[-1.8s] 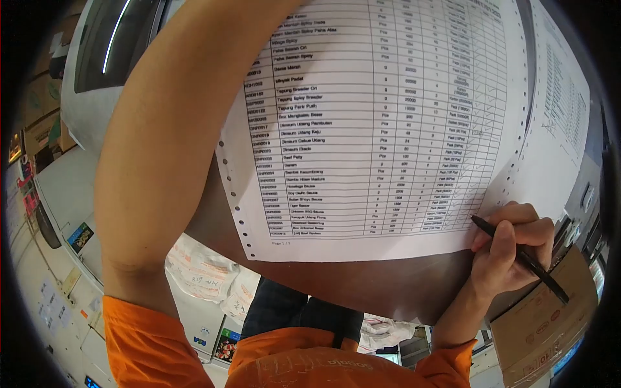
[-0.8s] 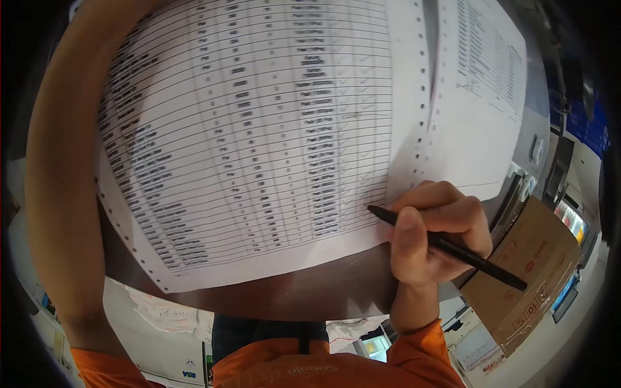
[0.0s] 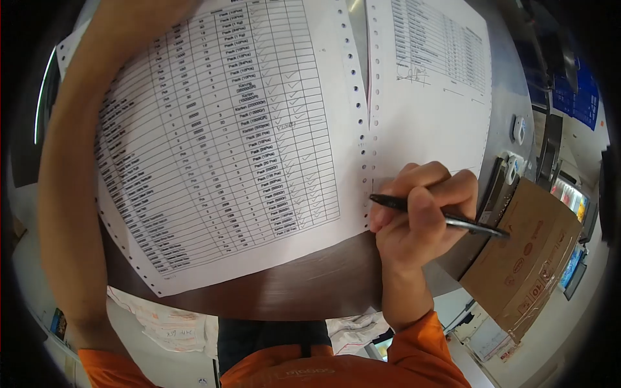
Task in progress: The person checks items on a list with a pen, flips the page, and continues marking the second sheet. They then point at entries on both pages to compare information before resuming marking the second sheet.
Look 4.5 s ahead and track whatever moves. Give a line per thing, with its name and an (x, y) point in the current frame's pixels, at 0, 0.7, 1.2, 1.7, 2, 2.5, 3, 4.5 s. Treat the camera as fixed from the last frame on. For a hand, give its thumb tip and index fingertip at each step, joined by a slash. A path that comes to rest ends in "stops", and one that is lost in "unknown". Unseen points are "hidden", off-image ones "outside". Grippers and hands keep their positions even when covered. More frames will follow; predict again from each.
black pen: (440, 216) (444, 216) (444, 224) (440, 223) (441, 223) (442, 223) (445, 237) (400, 232)

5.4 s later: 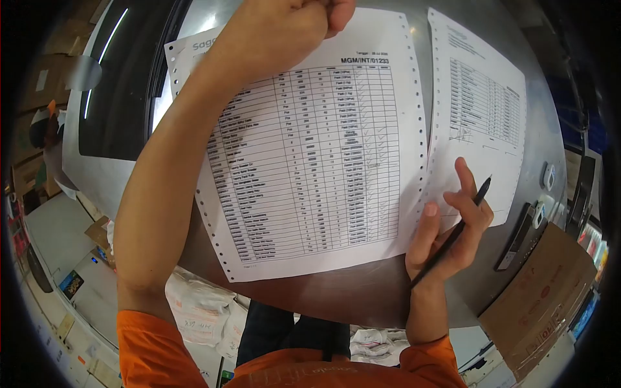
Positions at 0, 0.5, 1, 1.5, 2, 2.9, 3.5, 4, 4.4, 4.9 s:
black pen: (455, 233) (445, 225) (434, 226) (435, 224) (436, 232) (434, 237) (435, 224) (437, 229) (440, 230) (446, 196)
left hand: (318, 18)/(333, 29) (324, 24)/(332, 34) (335, 27)/(333, 36) (336, 19)/(329, 31) (347, 63)/(350, 63) (80, 203)/(87, 206) (82, 200)/(90, 204) (79, 200)/(87, 205) (80, 201)/(86, 205) (97, 182)/(101, 188)
right hand: (434, 200)/(448, 193) (441, 193)/(451, 174) (421, 199)/(434, 181) (424, 198)/(441, 179) (422, 214)/(446, 194) (424, 221)/(448, 199) (425, 217)/(448, 190) (424, 217)/(449, 191) (425, 219)/(450, 198) (424, 195)/(455, 171)

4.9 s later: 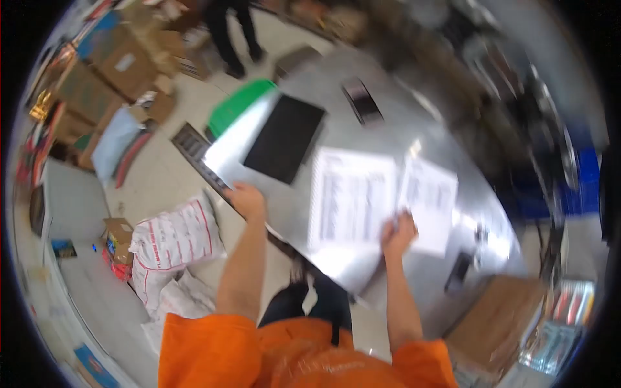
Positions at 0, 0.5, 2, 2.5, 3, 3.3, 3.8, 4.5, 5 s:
black pen: (398, 223) (393, 214) (422, 214) (415, 224) (407, 234) (408, 234) (409, 234) (462, 197) (456, 199)
printed sheet with short table and signature: (429, 207) (429, 207) (429, 207) (429, 207) (429, 207) (414, 209) stops
left hand: (235, 184)/(228, 189) (237, 181)/(230, 189) (383, 164)/(382, 164) unknown
right hand: (390, 223)/(400, 214) (390, 208)/(398, 201) (432, 210)/(419, 195) unknown

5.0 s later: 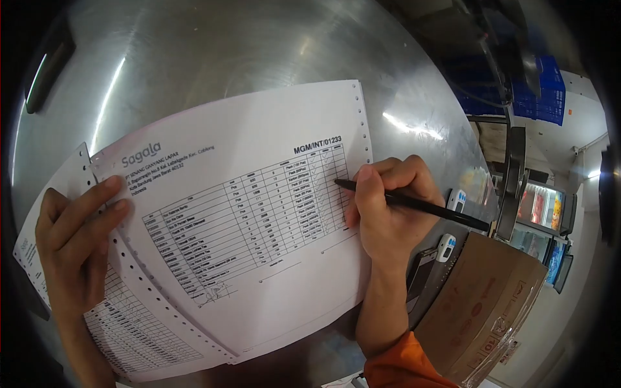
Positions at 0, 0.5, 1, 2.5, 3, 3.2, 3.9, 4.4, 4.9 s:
black pen: (412, 203) (413, 203) (428, 190) (429, 198) (430, 198) (435, 196) (473, 216) (405, 150) (472, 200)
left hand: (93, 228)/(113, 206) (94, 230)/(113, 205) (96, 241)/(113, 207) (67, 229)/(54, 181) (81, 238)/(63, 181) (75, 230)/(63, 171) (74, 213)/(92, 177) (75, 219)/(100, 178) (78, 220)/(105, 184)
right hand: (357, 170)/(376, 190) (357, 167)/(374, 188) (399, 154)/(407, 153) (400, 161)/(400, 163) (401, 161)/(399, 163) (411, 161)/(406, 163) (456, 178)/(454, 156) (344, 167)/(386, 151) (457, 167)/(436, 161)

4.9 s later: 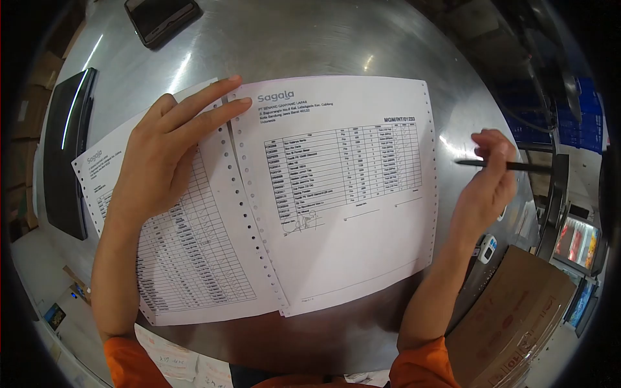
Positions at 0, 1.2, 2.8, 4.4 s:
black pen: (505, 165) (460, 162) (488, 176) (261, 337)
left hand: (190, 132)/(238, 105) (193, 131)/(232, 114) (189, 137)/(211, 118) (169, 150)/(196, 121)
right hand: (491, 137)/(477, 137) (435, 145)/(440, 149) (475, 156)/(470, 153) (241, 308)/(264, 316)

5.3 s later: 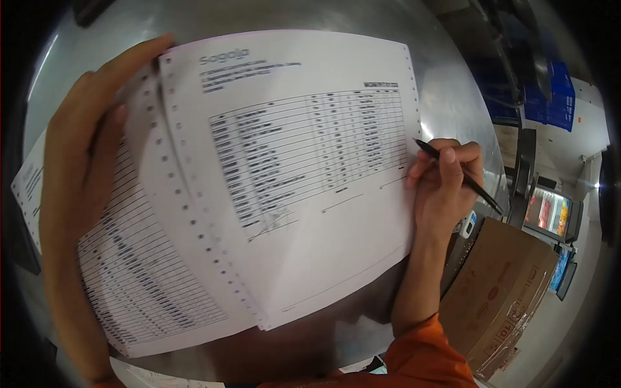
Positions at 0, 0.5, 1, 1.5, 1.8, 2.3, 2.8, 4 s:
black pen: (461, 175) (460, 185) (455, 186) (468, 177) (467, 177) (465, 175) (471, 180) (423, 298)
left hand: (120, 102)/(156, 53) (128, 123)/(153, 81) (126, 103)/(169, 68) (114, 113)/(154, 76) (122, 124)/(170, 66) (116, 117)/(169, 83) (118, 116)/(174, 81) (109, 139)/(141, 102)
right hand: (445, 148)/(445, 159) (437, 155)/(443, 172) (419, 156)/(432, 170) (454, 147)/(454, 167) (450, 148)/(454, 166) (444, 141)/(443, 155) (450, 154)/(454, 163) (423, 304)/(429, 289)

